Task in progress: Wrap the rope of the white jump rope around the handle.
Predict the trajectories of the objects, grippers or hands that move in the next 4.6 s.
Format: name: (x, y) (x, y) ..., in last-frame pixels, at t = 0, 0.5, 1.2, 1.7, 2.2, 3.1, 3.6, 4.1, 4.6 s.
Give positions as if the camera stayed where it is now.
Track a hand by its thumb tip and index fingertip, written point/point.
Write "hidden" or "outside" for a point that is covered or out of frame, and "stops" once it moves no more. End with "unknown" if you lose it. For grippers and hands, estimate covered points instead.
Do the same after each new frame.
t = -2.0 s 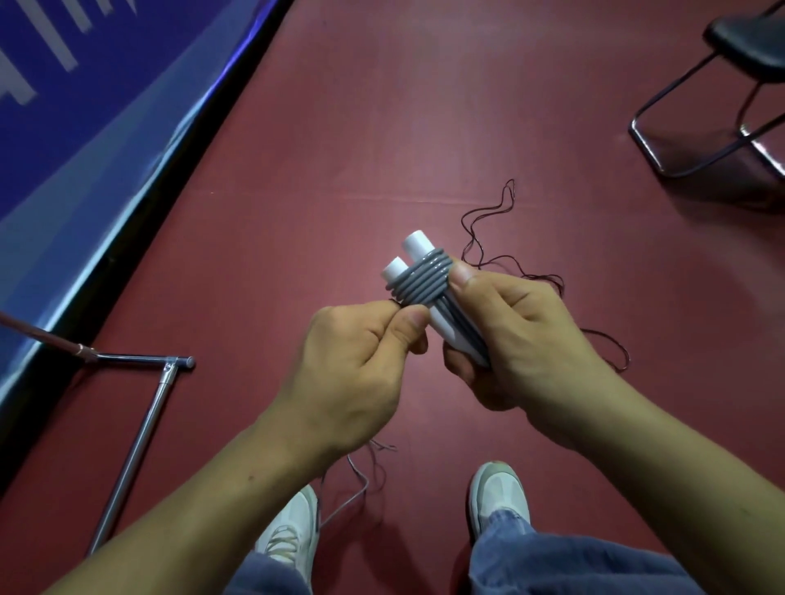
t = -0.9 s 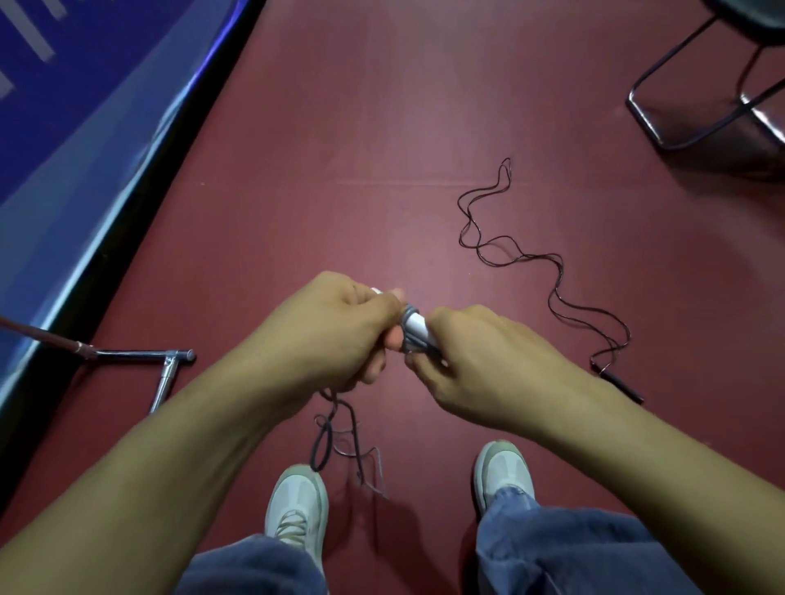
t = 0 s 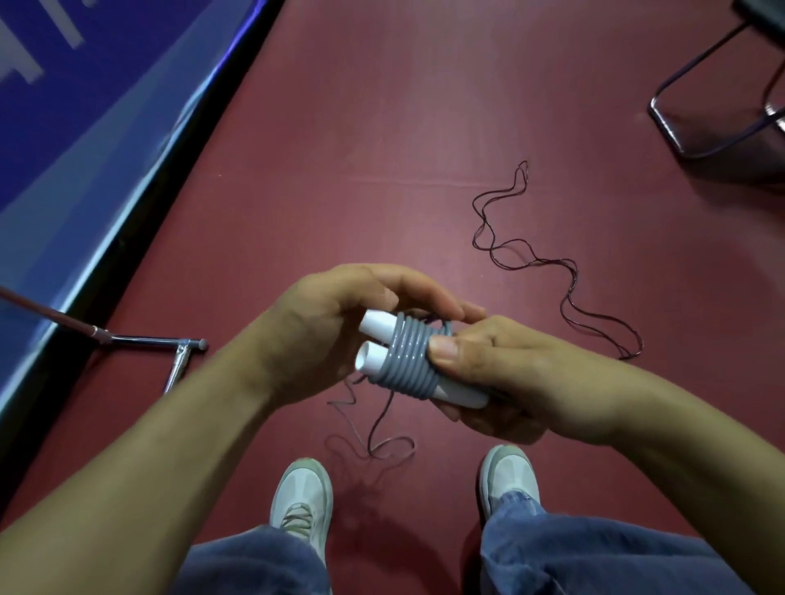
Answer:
white-handled jump rope with gray cord: (439, 366) (461, 336) (467, 299) (463, 302) (451, 333) (416, 398) (468, 266) (470, 272) (477, 283)
left hand: (399, 309)/(459, 327) (432, 324)/(468, 320) (471, 297)/(466, 350) (444, 313)/(442, 359) (442, 335)/(408, 344) (436, 351)/(426, 343) (452, 307)/(473, 316) (451, 304)/(469, 317) (458, 326)/(469, 349)
right hand: (425, 344)/(467, 416) (459, 314)/(472, 386) (457, 277)/(466, 342) (472, 329)/(498, 356) (459, 352)/(503, 360) (424, 413)/(499, 409) (472, 274)/(484, 316) (473, 280)/(497, 317) (474, 296)/(530, 321)

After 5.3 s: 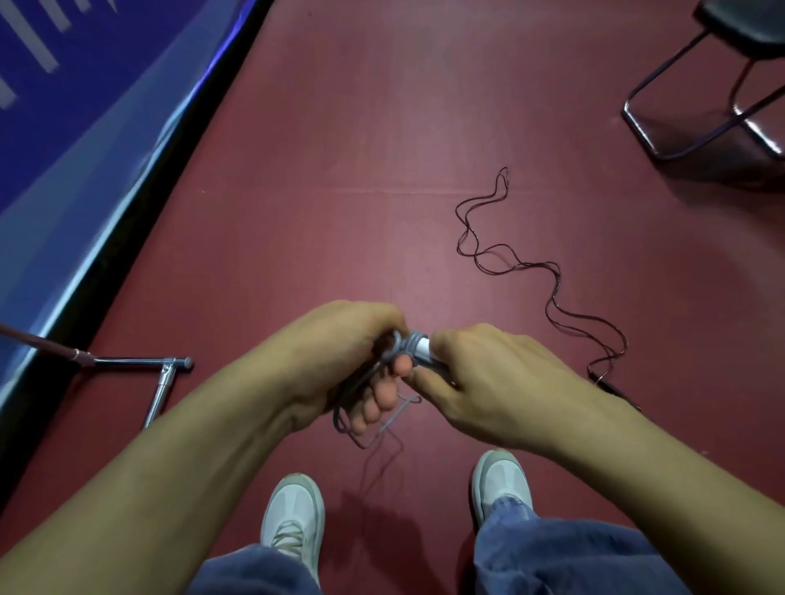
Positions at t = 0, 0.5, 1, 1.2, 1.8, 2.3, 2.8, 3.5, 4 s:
white-handled jump rope with gray cord: (417, 347) (381, 405) (390, 416) (393, 401) (438, 301) (428, 298) (401, 352) (370, 476) (397, 428)
left hand: (405, 331)/(404, 370) (410, 325)/(426, 294) (430, 340)/(395, 356) (431, 344)/(412, 366) (438, 353)/(449, 388) (452, 344)/(444, 389) (403, 305)/(389, 351) (385, 398)/(356, 377) (384, 363)/(374, 366)
right hand: (401, 364)/(455, 375) (377, 422)/(452, 412) (391, 440)/(459, 434) (396, 424)/(467, 428) (446, 311)/(467, 317) (442, 288)/(453, 312) (413, 342)/(444, 362) (367, 474)/(438, 452) (392, 415)/(456, 413)

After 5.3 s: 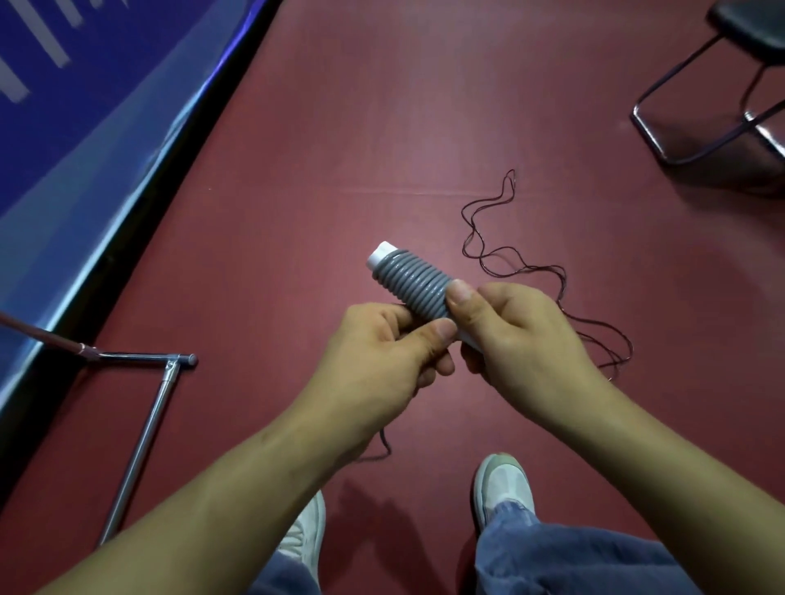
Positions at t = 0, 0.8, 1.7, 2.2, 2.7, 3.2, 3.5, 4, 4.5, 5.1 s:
white-handled jump rope with gray cord: (429, 294) (407, 310) (405, 403) (413, 314) (420, 296) (418, 310) (400, 322) (416, 309) (417, 295) (410, 305)
left hand: (439, 325)/(448, 345) (398, 309)/(406, 347) (385, 387)/(363, 391) (399, 301)/(404, 314) (402, 290)/(391, 328) (394, 281)/(420, 257) (385, 290)/(396, 271) (392, 285)/(417, 264) (389, 288)/(407, 265) (374, 274)/(391, 268)
right hand: (454, 280)/(469, 341) (418, 334)/(401, 337) (405, 415)/(419, 386) (402, 328)/(414, 313) (396, 316)/(412, 335) (397, 321)/(370, 315) (395, 303)/(356, 332) (378, 348)/(403, 343) (379, 320)/(401, 256) (400, 301)/(398, 276)

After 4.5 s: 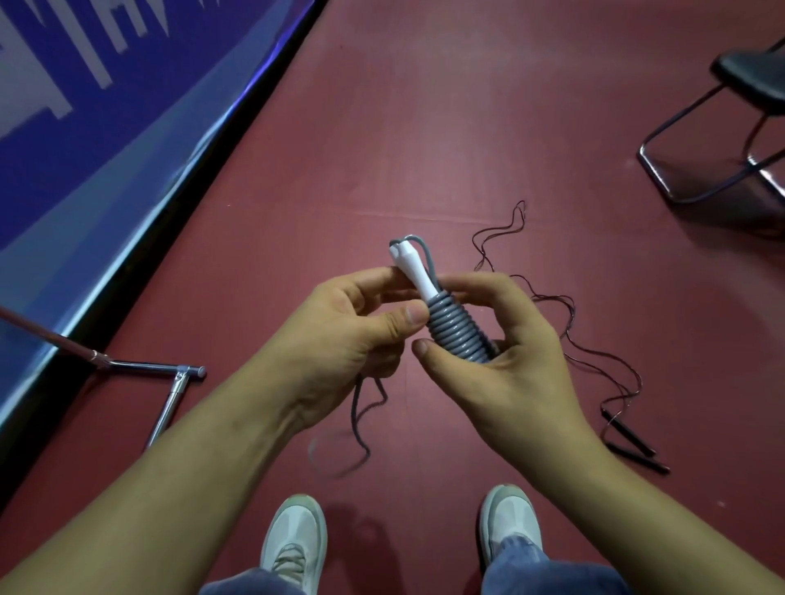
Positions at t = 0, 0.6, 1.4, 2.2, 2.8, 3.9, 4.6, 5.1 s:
white-handled jump rope with gray cord: (451, 324) (447, 333) (460, 344) (436, 346) (451, 348) (443, 357) (454, 369) (452, 364)
left hand: (425, 315)/(440, 294) (413, 302)/(427, 296) (434, 320)/(416, 318) (425, 323)/(418, 305) (428, 324)/(451, 284) (422, 316)/(440, 315) (434, 328)/(463, 325) (427, 330)/(453, 311)
right hand: (415, 346)/(440, 286) (442, 330)/(436, 305) (449, 294)/(403, 312) (435, 299)/(402, 338) (437, 287)/(420, 330) (432, 295)/(408, 354) (437, 313)/(428, 362) (428, 307)/(407, 375)

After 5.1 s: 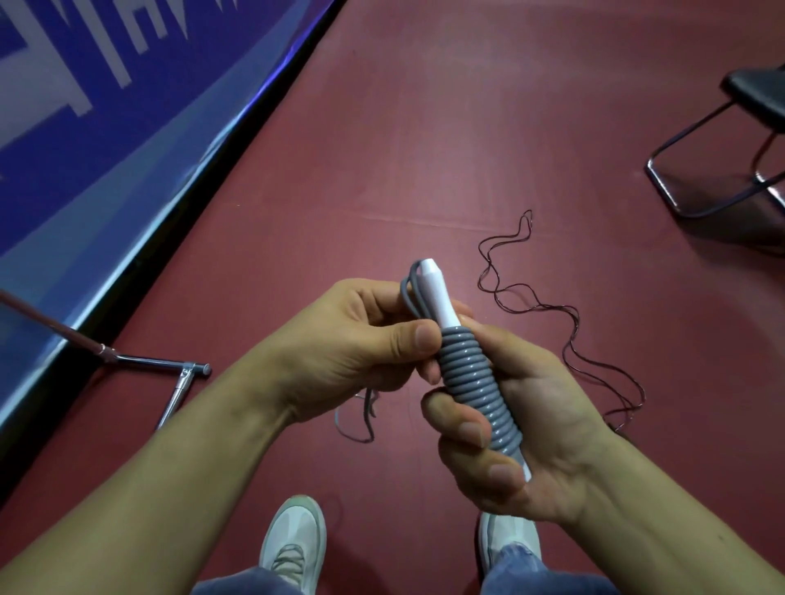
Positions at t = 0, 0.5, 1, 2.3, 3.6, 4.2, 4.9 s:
white-handled jump rope with gray cord: (467, 371) (448, 342) (469, 357) (468, 372) (468, 379) (458, 372) (443, 375)
left hand: (444, 336)/(468, 318) (433, 311)/(432, 318) (439, 316)/(469, 297) (452, 334)/(455, 315) (448, 335)/(476, 312) (444, 323)/(448, 315) (431, 327)/(441, 328)
right hand: (445, 314)/(423, 380) (416, 315)/(411, 347) (450, 291)/(420, 381) (449, 308)/(423, 349) (448, 303)/(422, 395) (452, 292)/(421, 384) (438, 296)/(403, 367)

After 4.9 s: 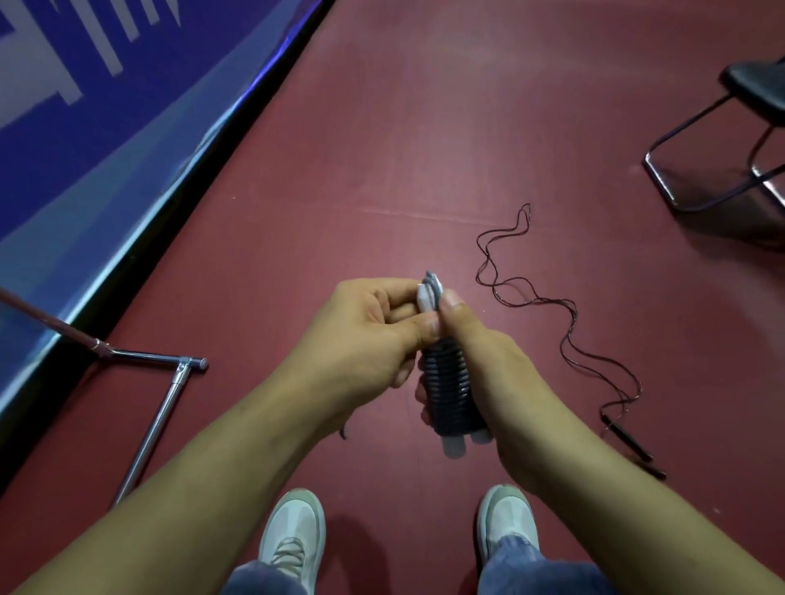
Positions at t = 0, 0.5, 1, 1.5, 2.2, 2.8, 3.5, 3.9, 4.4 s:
white-handled jump rope with gray cord: (448, 368) (468, 382) (474, 392) (461, 378) (470, 379) (477, 373) (462, 373) (493, 389) (469, 383)
left hand: (435, 320)/(445, 320) (453, 328)/(464, 311) (475, 356)/(483, 326) (440, 325)/(449, 324) (450, 317)/(479, 305) (450, 316)/(476, 300) (450, 320)/(461, 300) (461, 311)/(487, 308) (436, 311)/(442, 307)
right hand: (443, 288)/(407, 360) (441, 296)/(430, 385) (444, 299)/(439, 398) (438, 278)/(379, 359) (451, 283)/(422, 396) (471, 270)/(422, 364) (455, 279)/(424, 354) (479, 287)/(459, 388) (435, 294)/(402, 367)

